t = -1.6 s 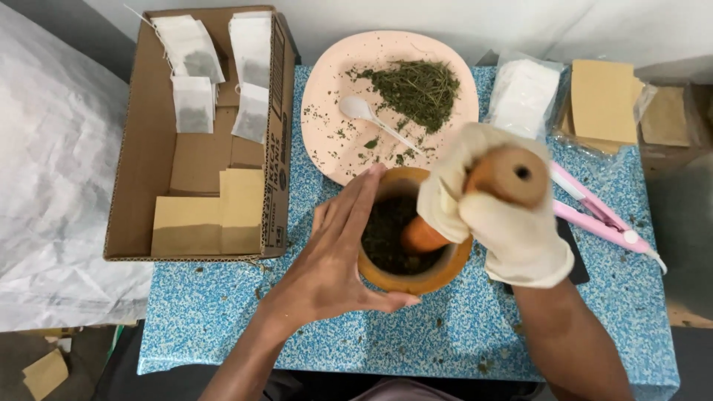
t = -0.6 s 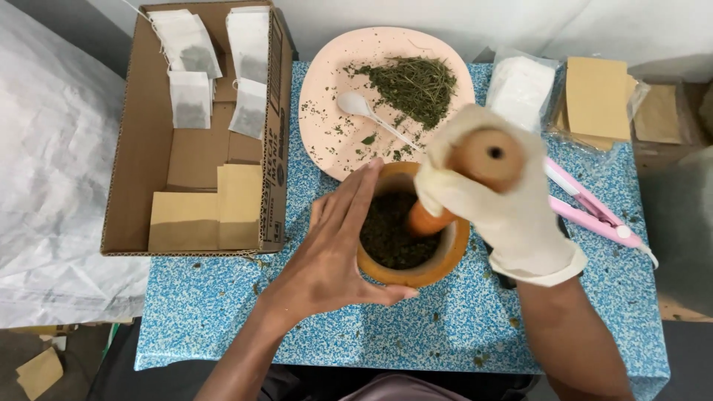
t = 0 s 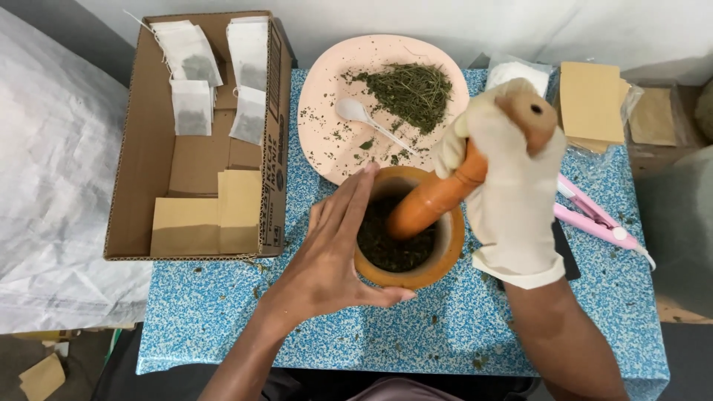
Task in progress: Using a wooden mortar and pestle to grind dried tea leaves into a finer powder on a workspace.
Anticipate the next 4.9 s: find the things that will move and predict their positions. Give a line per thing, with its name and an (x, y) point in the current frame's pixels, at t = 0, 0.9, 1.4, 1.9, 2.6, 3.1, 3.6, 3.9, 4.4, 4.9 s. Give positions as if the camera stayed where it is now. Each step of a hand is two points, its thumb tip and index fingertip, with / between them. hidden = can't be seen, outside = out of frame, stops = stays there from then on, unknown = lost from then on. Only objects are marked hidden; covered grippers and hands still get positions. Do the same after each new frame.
wooden pestle: (462, 175) (457, 195) (425, 189) (454, 238) (425, 203) (449, 214) (425, 195) (454, 205) (419, 184) (440, 187)
right hand: (464, 111)/(472, 130) (435, 157)/(463, 154) (419, 127)/(426, 146) (435, 268)/(450, 254) (387, 182)/(406, 173) (430, 187)/(442, 185) (438, 113)/(444, 139) (446, 165)/(469, 163) (413, 105)/(428, 129) (420, 153)/(431, 154)

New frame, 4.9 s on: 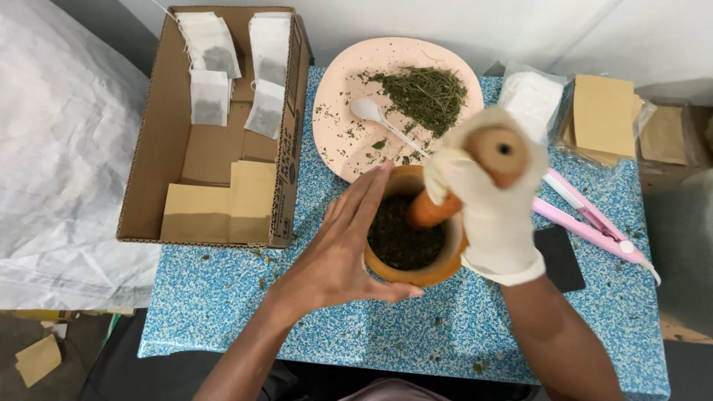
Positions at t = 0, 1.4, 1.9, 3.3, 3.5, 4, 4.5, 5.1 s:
wooden pestle: (459, 185) (437, 193) (442, 196) (444, 194) (436, 190) (437, 201) (437, 183) (435, 180)
right hand: (441, 151)/(453, 151) (421, 148)/(429, 162) (413, 176)/(439, 169) (409, 174)/(424, 170) (422, 141)/(439, 153) (392, 189)/(416, 172) (451, 115)/(470, 132) (423, 140)/(447, 133)

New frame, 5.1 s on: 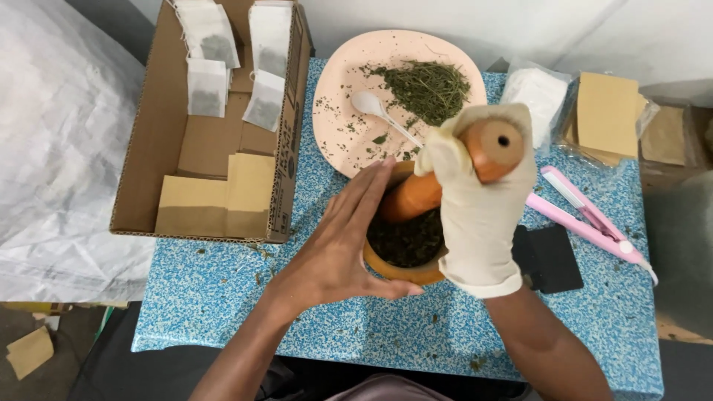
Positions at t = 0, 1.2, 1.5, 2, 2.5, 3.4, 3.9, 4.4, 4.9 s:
wooden pestle: (441, 178) (437, 197) (450, 182) (454, 176) (456, 202) (424, 213) (465, 237) (470, 185) (473, 230)
right hand: (429, 137)/(455, 130) (398, 168)/(418, 169) (419, 125)/(436, 144) (420, 151)/(446, 140) (447, 171)/(439, 180) (394, 168)/(413, 160) (451, 201)/(479, 205) (490, 132)/(509, 142) (468, 183)/(493, 190)

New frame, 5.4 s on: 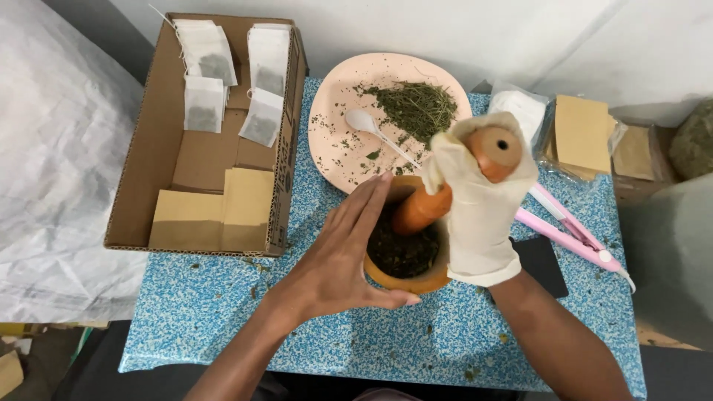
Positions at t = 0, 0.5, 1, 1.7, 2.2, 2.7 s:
wooden pestle: (448, 189) (419, 212) (453, 197) (469, 215) (426, 201) (458, 222)
right hand: (439, 140)/(464, 136) (397, 156)/(409, 172) (445, 155)/(470, 152) (485, 189)/(465, 195) (417, 148)/(430, 168) (532, 179)/(516, 179)

